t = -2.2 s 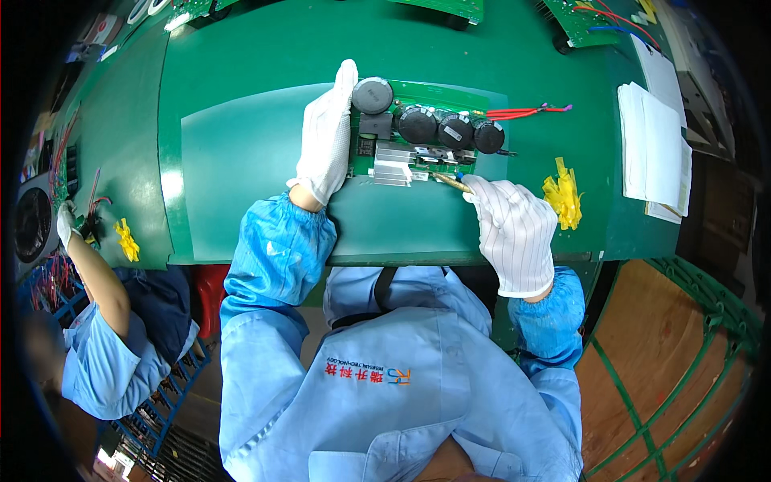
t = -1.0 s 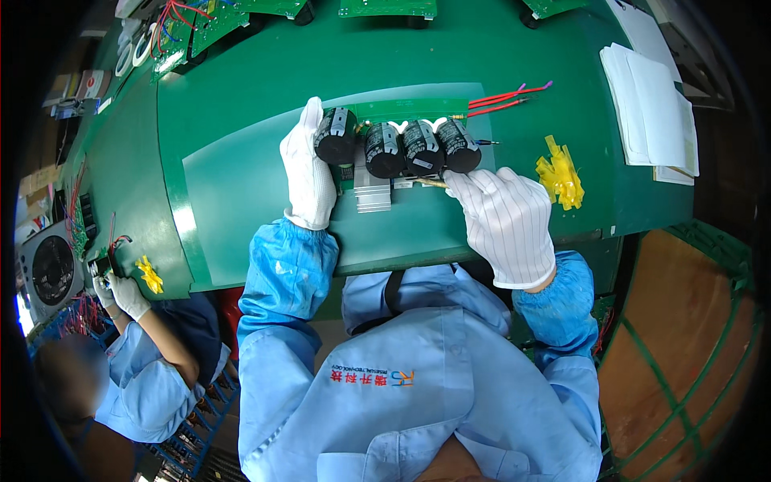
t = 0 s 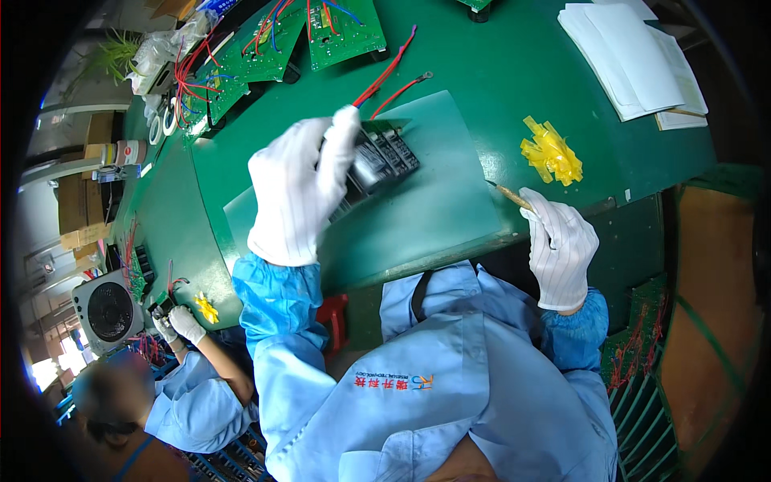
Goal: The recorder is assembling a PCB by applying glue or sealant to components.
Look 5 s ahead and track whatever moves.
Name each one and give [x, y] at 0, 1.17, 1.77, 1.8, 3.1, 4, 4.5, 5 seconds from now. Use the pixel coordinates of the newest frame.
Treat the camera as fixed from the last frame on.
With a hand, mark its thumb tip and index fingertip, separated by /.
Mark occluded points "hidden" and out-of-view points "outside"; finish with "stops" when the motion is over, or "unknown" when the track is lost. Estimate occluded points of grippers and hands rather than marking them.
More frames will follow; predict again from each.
green circuit board with capacitors and wires: [371, 164] [377, 177] [384, 177] [386, 177] [390, 172] [401, 164] [406, 166] [392, 170]
small blade with tape-wrapped handle: [512, 196] [508, 205] [419, 213] [419, 213] [475, 191] [523, 150] [546, 184] [496, 213]
left hand: [338, 116]/[322, 135] [269, 153]/[315, 144] [287, 148]/[329, 150] [288, 148]/[330, 150] [293, 147]/[335, 155] [339, 173]/[324, 140] [344, 170]/[329, 135] [316, 148]/[356, 148]
right hand: [533, 213]/[532, 192] [524, 221]/[520, 202] [460, 221]/[442, 199] [458, 220]/[439, 199] [501, 202]/[492, 186] [519, 176]/[529, 146] [511, 177]/[531, 162] [488, 182]/[454, 146]

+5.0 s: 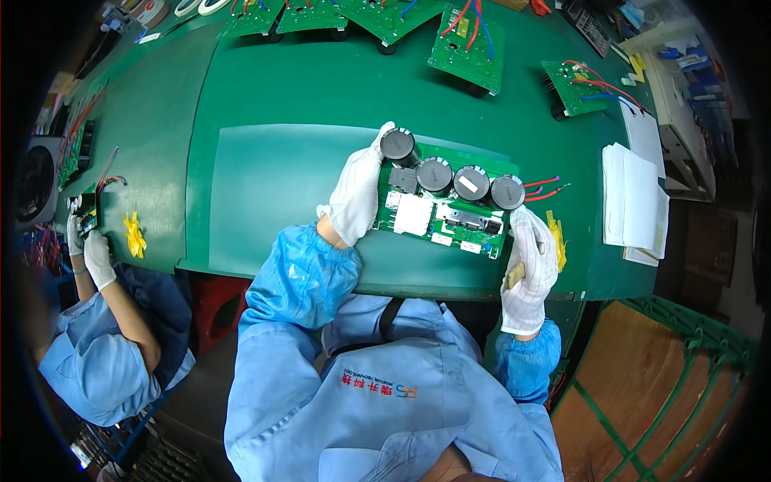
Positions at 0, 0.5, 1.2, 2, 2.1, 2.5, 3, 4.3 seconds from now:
green circuit board with capacitors and wires: [446, 198] [451, 200] [500, 198] [458, 211] [458, 210] [466, 214] stops
small blade with tape-wrapped handle: [516, 276] [502, 269] [577, 289] [552, 217] [550, 220] [607, 252] [442, 288] [586, 219]
left hand: [384, 133]/[409, 154] [386, 135]/[413, 158] [420, 142]/[438, 209] [416, 155]/[420, 149] [419, 153]/[425, 150] [428, 159]/[440, 158] [428, 152]/[447, 165] [420, 142]/[455, 166]
right hand: [512, 247]/[517, 213] [504, 246]/[504, 212] [541, 247]/[549, 231] [514, 215]/[517, 216] [512, 218]/[515, 218] [592, 231]/[569, 222] [467, 261]/[465, 236] [559, 206]/[543, 195]

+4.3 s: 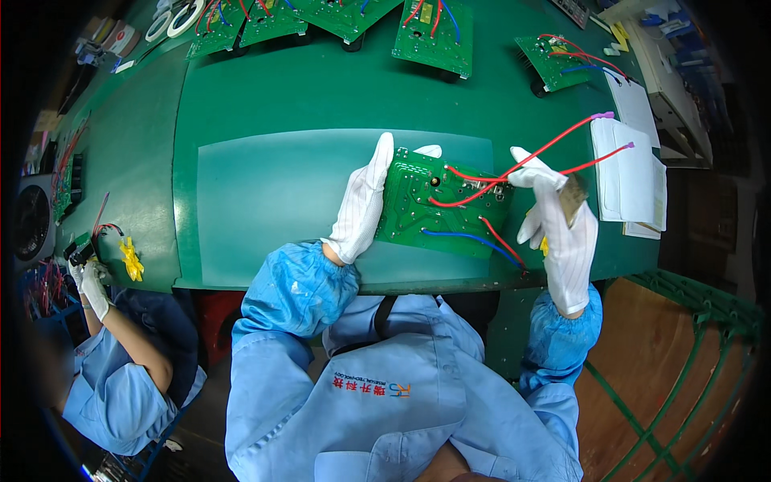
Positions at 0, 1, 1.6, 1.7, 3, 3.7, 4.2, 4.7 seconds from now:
small blade with tape-wrapped handle: [571, 199] [546, 175] [566, 242] [513, 280] [506, 220] stops
left hand: [386, 138]/[429, 158] [385, 137]/[422, 155] [387, 136]/[423, 154] [384, 136]/[422, 155] [381, 133]/[403, 155] [385, 137]/[402, 154] [388, 133]/[414, 153] [380, 137]/[404, 151]
right hand: [539, 188]/[522, 178] [519, 188]/[513, 156] [538, 242]/[538, 216] [500, 285]/[494, 262] [502, 228]/[515, 197] [501, 229]/[509, 208] stops

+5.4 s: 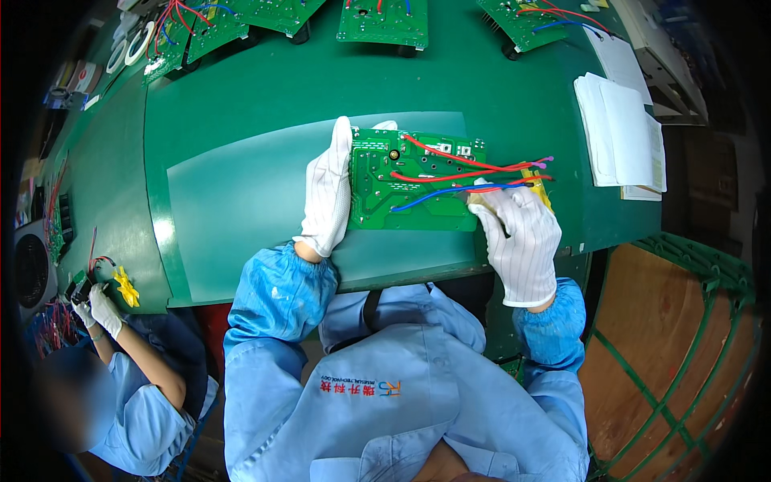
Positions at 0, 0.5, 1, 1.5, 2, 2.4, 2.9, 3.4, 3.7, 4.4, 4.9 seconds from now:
small blade with tape-wrapped handle: [481, 201] [481, 201] [482, 201] [463, 229] [443, 249] [439, 288] [454, 229] [466, 220] [458, 226] [476, 229] [445, 265]
right hand: [480, 209]/[489, 188] [484, 205]/[492, 186] [485, 204]/[492, 185] [454, 234]/[470, 192] [449, 262]/[455, 222] [438, 265]/[440, 223] [456, 243]/[470, 211] [467, 229]/[477, 205] [459, 237]/[466, 214] [480, 235]/[488, 211] [437, 265]/[456, 226]

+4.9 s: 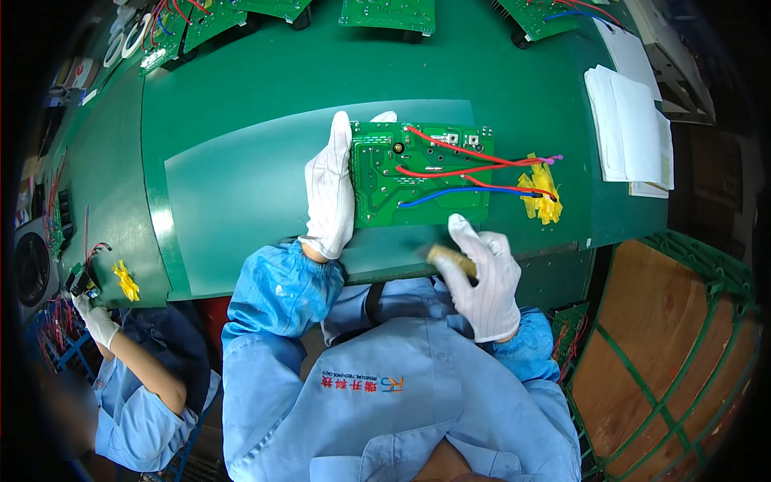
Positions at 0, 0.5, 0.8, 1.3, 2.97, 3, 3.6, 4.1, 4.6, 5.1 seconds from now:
green circuit board with capacitors and wires: [420, 174] [424, 176] [425, 177] [422, 177] [420, 185] [421, 184] [410, 186] [407, 179] [345, 175] [158, 211]
small blade with tape-wrapped handle: [451, 259] [427, 291] [431, 293] [490, 257] [476, 234] [476, 233] [476, 252] [470, 247] [469, 243] hidden
left hand: [339, 112]/[387, 122] [339, 118]/[388, 121] [340, 119]/[389, 122] [338, 118]/[389, 123] [331, 119]/[383, 132] [331, 119]/[384, 132] [318, 125]/[369, 133] [318, 120]/[371, 126] [250, 152]/[291, 140] [137, 267]/[145, 242]
right hand: [441, 258]/[462, 219] [397, 271]/[406, 222] [409, 280]/[398, 270] [463, 240]/[458, 239] [478, 234]/[480, 229] [476, 235]/[479, 227] [467, 238]/[475, 224] [464, 239]/[472, 221] [465, 229]/[466, 216] [569, 83]/[551, 64]

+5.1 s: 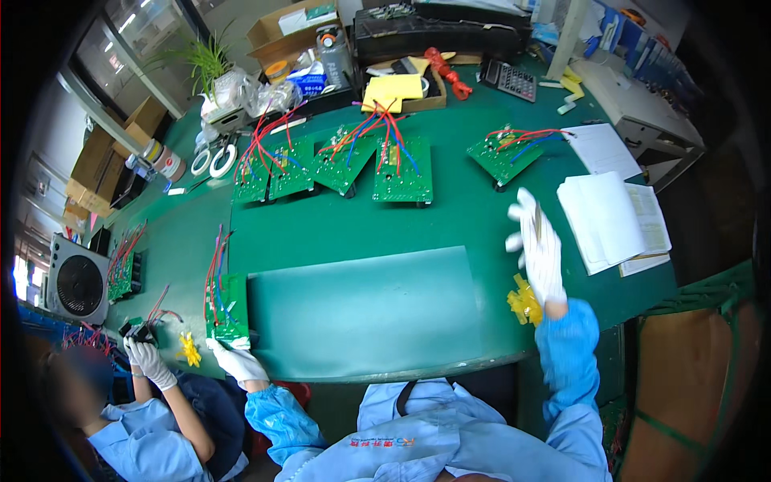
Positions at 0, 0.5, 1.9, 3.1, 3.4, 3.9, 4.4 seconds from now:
green circuit board with capacitors and wires: [505, 154] [507, 173] [449, 323] [430, 312] stops
left hand: [205, 340]/[215, 326] [216, 334]/[196, 328] [430, 343]/[462, 301] [453, 354]/[464, 342] [454, 353]/[463, 339] [461, 357]/[465, 338] [463, 358]/[467, 340]
right hand: [529, 211]/[522, 198] [503, 154]/[499, 154] [526, 376]/[494, 354] [483, 337]/[473, 306] [488, 329]/[468, 306] [486, 322]/[472, 292] [490, 318]/[464, 299]

